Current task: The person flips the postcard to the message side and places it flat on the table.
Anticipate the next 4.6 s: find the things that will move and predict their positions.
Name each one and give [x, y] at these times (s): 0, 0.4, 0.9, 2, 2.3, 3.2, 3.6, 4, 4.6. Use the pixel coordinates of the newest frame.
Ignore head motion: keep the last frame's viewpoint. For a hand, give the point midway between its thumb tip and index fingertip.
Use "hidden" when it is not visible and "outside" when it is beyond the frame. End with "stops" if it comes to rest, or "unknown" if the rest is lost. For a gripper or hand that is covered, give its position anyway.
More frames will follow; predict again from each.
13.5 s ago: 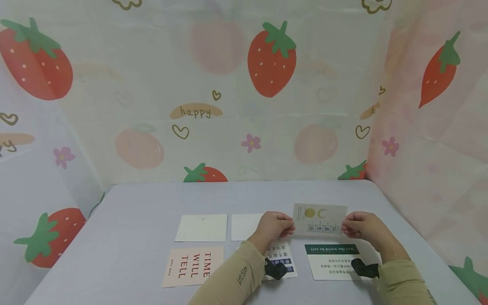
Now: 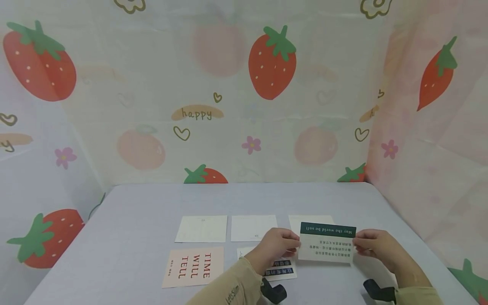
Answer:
postcard with dark green band: [326, 243] [326, 242] [327, 240] [325, 241] [325, 241] [322, 244] [324, 246] [324, 249] [325, 254]
right hand: [342, 235] [341, 234] [340, 233] [339, 234] [338, 235] [338, 241] [340, 242] [341, 244] [341, 249]

